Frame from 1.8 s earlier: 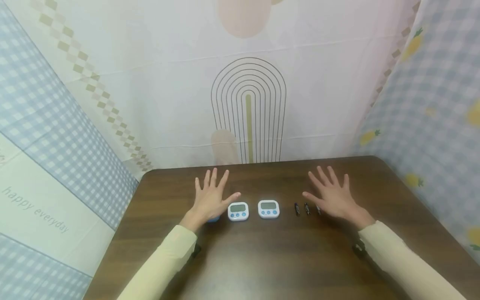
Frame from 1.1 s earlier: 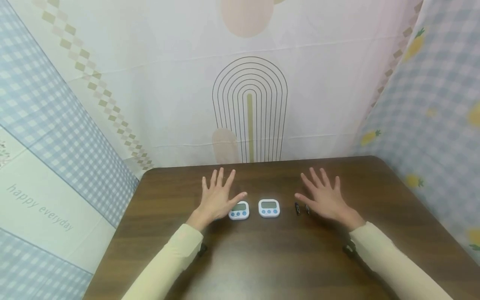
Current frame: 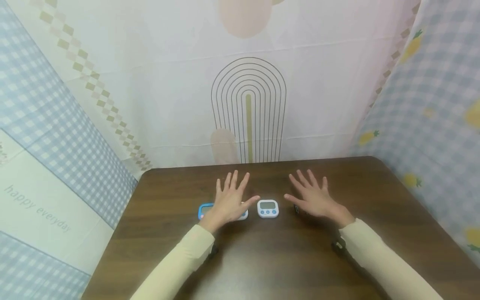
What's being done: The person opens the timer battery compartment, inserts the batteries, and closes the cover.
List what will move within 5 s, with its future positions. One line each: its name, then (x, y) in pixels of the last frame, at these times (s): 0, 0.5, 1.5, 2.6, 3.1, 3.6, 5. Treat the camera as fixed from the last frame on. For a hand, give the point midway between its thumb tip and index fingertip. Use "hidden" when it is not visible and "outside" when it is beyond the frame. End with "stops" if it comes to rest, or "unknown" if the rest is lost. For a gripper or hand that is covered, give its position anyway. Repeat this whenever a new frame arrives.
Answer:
white digital timer: (268, 208) (268, 208) (268, 208) (270, 197) (270, 192) (271, 190) (271, 185)
left hand: (255, 184) (260, 183) (271, 196) (276, 194) (276, 190) (277, 188) (274, 184)
right hand: (289, 184) (285, 182) (284, 181) (280, 179) (279, 178) (278, 179) (276, 185)

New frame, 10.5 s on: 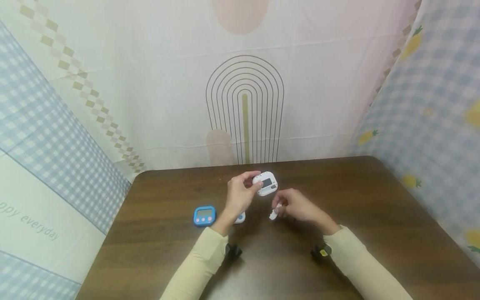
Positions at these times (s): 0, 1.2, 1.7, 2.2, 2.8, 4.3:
white battery cover: (275, 213) (277, 224) stops
right hand: (277, 209) (276, 220) (276, 221) (277, 217) (286, 206) (288, 210)

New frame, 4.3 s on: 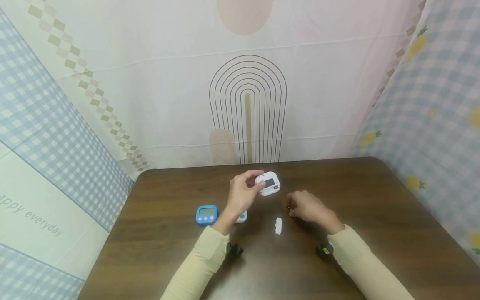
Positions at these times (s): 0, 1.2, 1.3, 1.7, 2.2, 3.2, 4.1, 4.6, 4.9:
black AAA battery: (289, 206) (285, 199) (285, 199) (284, 195) (281, 190) (276, 189) (269, 194) stops
right hand: (290, 210) (286, 197) (285, 196) (283, 191) (283, 185) (278, 189) (272, 196) stops

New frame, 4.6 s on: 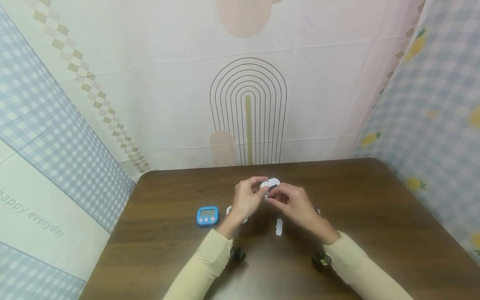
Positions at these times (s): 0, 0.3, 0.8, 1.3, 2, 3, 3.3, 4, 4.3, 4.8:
right hand: (270, 199) (270, 199) (274, 190) (274, 188) (275, 188) (277, 188) (276, 189) (277, 217) (279, 220) (279, 224)

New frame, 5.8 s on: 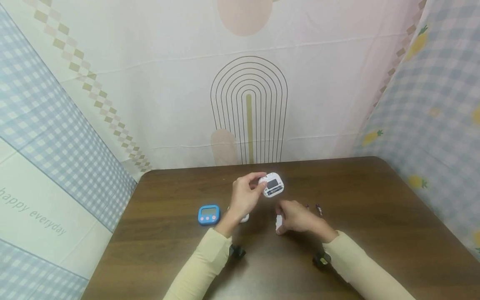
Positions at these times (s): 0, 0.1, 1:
white battery cover: (279, 223) (277, 221) (274, 212)
right hand: (279, 224) (278, 223) (274, 210)

